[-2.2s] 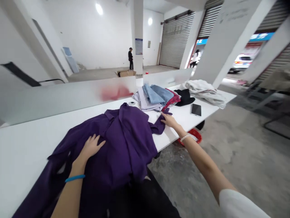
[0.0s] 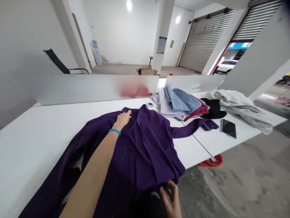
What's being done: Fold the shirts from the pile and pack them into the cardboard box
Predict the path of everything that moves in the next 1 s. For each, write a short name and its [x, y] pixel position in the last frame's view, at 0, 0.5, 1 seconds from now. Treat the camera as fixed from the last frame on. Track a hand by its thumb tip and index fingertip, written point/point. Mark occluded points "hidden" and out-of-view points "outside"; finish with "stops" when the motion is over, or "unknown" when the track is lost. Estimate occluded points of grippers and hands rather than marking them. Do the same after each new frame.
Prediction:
left hand: [131, 117]/[131, 115] [130, 105]/[132, 105] [124, 121]/[126, 120]
right hand: [162, 189]/[165, 181] [155, 188]/[154, 193] outside/[122, 204]

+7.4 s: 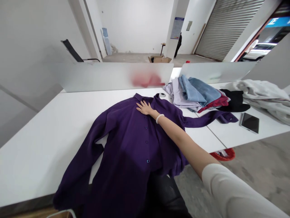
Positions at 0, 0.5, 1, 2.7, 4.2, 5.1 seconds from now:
purple button-up shirt: [140, 136] [143, 138] [143, 137] [144, 143] [144, 142] [142, 139]
right hand: [136, 108]/[137, 103] [151, 109]/[154, 104] [151, 105]/[148, 104] [146, 103]/[143, 104] [146, 102]/[147, 99] [177, 109]/[171, 105]

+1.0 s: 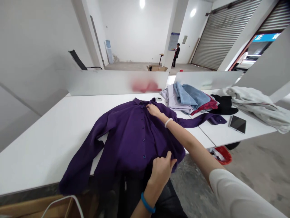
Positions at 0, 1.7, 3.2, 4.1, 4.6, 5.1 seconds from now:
purple button-up shirt: [140, 136] [141, 142] [141, 142] [139, 140] [136, 137] [136, 135]
left hand: [174, 160]/[170, 155] [145, 186]/[148, 182] [143, 181]/[144, 179] unknown
right hand: [148, 108]/[146, 107] [144, 106]/[141, 107] [144, 106]/[145, 103] [172, 112]/[166, 108] [209, 127]/[200, 122] [196, 121]/[196, 120]

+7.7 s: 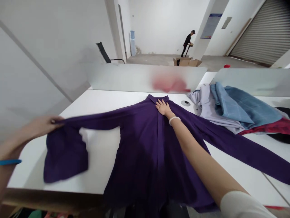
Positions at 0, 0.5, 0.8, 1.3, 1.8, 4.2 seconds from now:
purple button-up shirt: hidden [157, 148] [156, 147] [155, 146] [155, 146] [164, 163]
right hand: [156, 105]/[155, 102] [156, 105]/[155, 102] [156, 105]/[155, 102] [155, 105]/[156, 101] [166, 108]/[163, 105] [221, 90]/[220, 87]

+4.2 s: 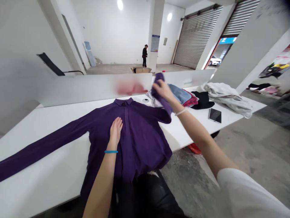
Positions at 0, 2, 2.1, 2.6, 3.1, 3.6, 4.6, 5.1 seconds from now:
purple button-up shirt: [127, 140] [128, 140] [128, 139] [128, 140] [128, 140] [129, 139] [130, 146] [132, 143]
left hand: [117, 120]/[120, 117] [113, 122]/[107, 116] [110, 120]/[107, 115] [124, 118]/[122, 112] [131, 122]/[129, 116] [130, 126]/[128, 121] [114, 200]/[112, 193] [98, 217]/outside

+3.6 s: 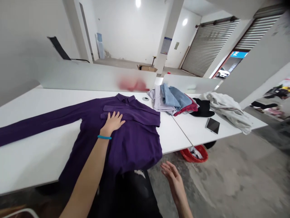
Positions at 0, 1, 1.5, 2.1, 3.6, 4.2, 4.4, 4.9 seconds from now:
purple button-up shirt: [121, 134] [122, 141] [123, 138] [123, 138] [127, 136] [124, 137] [125, 138] [122, 137]
left hand: [125, 121]/[124, 116] [95, 193]/[94, 185] [75, 207]/[73, 213] [124, 152]/[119, 140] outside [118, 105]/[120, 109] [124, 112]/[125, 110] [126, 118]/[128, 113]
right hand: [169, 169]/[167, 163] [160, 169]/[159, 169] [164, 178]/[161, 175] [147, 119]/[149, 113] [100, 122]/[105, 115] [129, 106]/[125, 104] [128, 104]/[128, 102] [116, 113]/[117, 109]

